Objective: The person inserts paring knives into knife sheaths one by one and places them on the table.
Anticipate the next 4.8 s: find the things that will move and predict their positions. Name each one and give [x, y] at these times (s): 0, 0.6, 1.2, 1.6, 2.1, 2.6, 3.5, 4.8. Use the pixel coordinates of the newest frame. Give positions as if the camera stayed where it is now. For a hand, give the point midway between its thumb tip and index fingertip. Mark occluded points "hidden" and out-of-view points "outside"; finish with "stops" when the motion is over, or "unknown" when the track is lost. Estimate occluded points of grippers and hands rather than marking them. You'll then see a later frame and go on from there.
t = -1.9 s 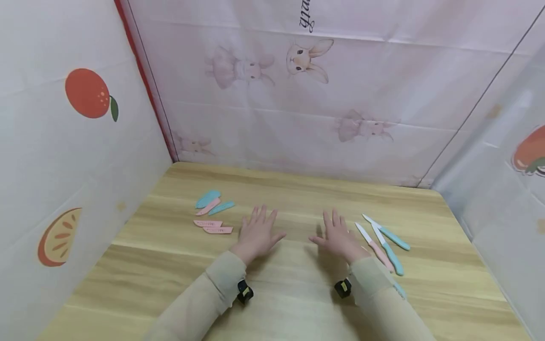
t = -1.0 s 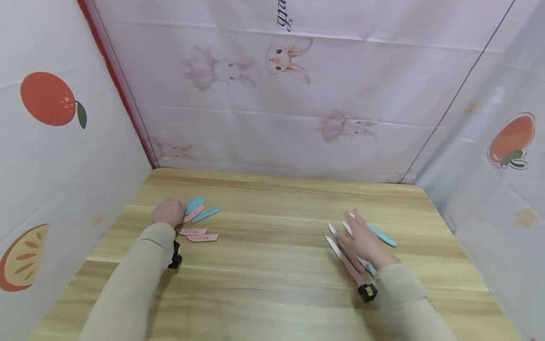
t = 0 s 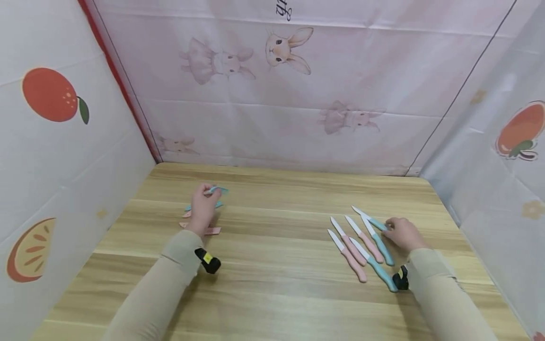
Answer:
blue knife sheath: [217, 190] [257, 216] [267, 222] [272, 232] [272, 235] stops
blue-handled paring knife: [375, 222] [375, 222] [379, 202] [332, 235] [325, 237] [322, 238] [319, 238] [312, 239]
left hand: [216, 190] [252, 207] [261, 217] [265, 227] [267, 229] stops
right hand: [381, 228] [383, 231] [382, 207] [344, 228] [339, 233] [335, 233] [329, 232] [322, 233]

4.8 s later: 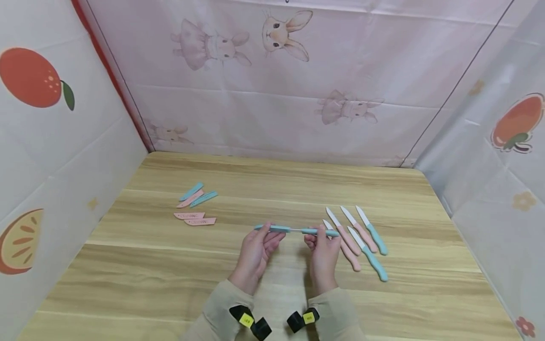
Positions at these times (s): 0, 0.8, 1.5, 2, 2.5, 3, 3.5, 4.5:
blue knife sheath: [273, 228] [272, 227] [273, 227] [274, 227] [274, 229] [273, 221] [274, 189] [268, 196]
blue-handled paring knife: [309, 231] [305, 230] [304, 229] [303, 229] [301, 230] [298, 221] [296, 191] [288, 199]
left hand: [267, 222] [266, 222] [268, 222] [268, 223] [268, 224] [269, 217] [256, 188] [254, 200]
right hand: [318, 225] [312, 224] [314, 224] [313, 224] [310, 225] [316, 214] [317, 190] [300, 203]

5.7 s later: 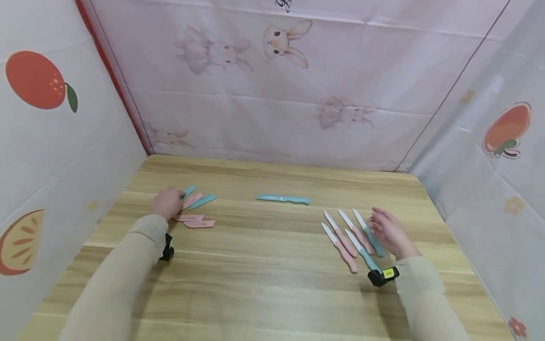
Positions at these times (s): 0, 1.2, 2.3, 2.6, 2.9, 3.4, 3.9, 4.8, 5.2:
blue knife sheath: [188, 191] [253, 211] [266, 225] [269, 228] [268, 231] stops
blue-handled paring knife: [370, 233] [370, 233] [356, 219] [334, 229] [323, 233] [318, 236] [314, 237] stops
left hand: [180, 196] [243, 209] [252, 221] [255, 223] [256, 226] stops
right hand: [370, 209] [368, 235] [361, 212] [346, 225] [334, 229] [328, 231] [323, 233] stops

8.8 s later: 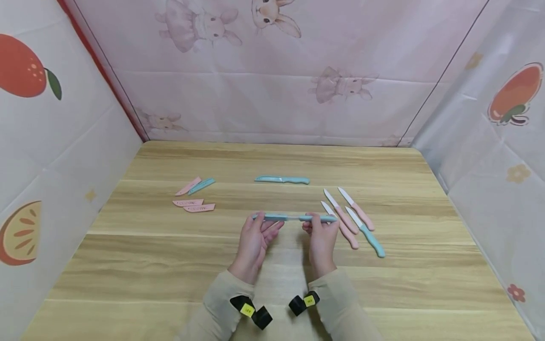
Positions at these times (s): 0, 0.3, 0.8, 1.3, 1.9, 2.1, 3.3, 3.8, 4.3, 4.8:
blue knife sheath: [271, 217] [271, 217] [271, 218] [271, 217] [274, 218] [275, 219] [277, 219] [276, 217] [274, 204] [268, 194]
blue-handled paring knife: [306, 218] [305, 218] [304, 218] [305, 218] [305, 219] [304, 219] [302, 219] [301, 216] [299, 203] [292, 194]
left hand: [260, 212] [260, 212] [260, 212] [261, 213] [263, 213] [263, 214] [265, 214] [264, 213] [258, 201] [247, 193]
right hand: [313, 214] [313, 214] [312, 213] [313, 214] [312, 215] [312, 215] [310, 214] [307, 212] [319, 199] [311, 194]

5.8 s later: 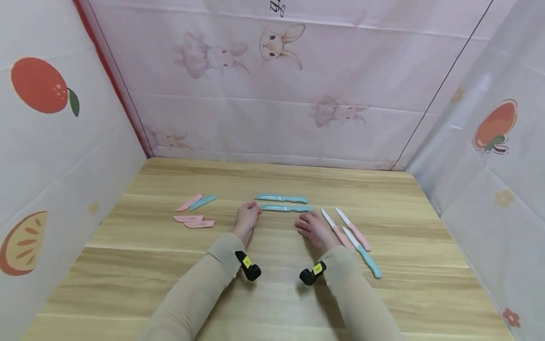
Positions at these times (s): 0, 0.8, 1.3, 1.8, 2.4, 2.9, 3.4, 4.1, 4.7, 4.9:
blue knife sheath: [203, 203] [203, 203] [203, 203] [211, 199] [238, 199] [265, 225] [267, 230] [268, 235] [265, 230] [265, 230]
blue-handled paring knife: [363, 253] [363, 253] [363, 253] [363, 251] [362, 248] [369, 236] [327, 228] [316, 233] [312, 236] [312, 236]
left hand: [256, 205] [269, 215] [201, 208] [198, 204] [233, 201] [255, 222] [259, 228] [263, 231] [260, 225] [259, 226]
right hand: [299, 213] [325, 220] [362, 235] [362, 241] [365, 257] [368, 234] [335, 223] [325, 227] [318, 231] [317, 231]

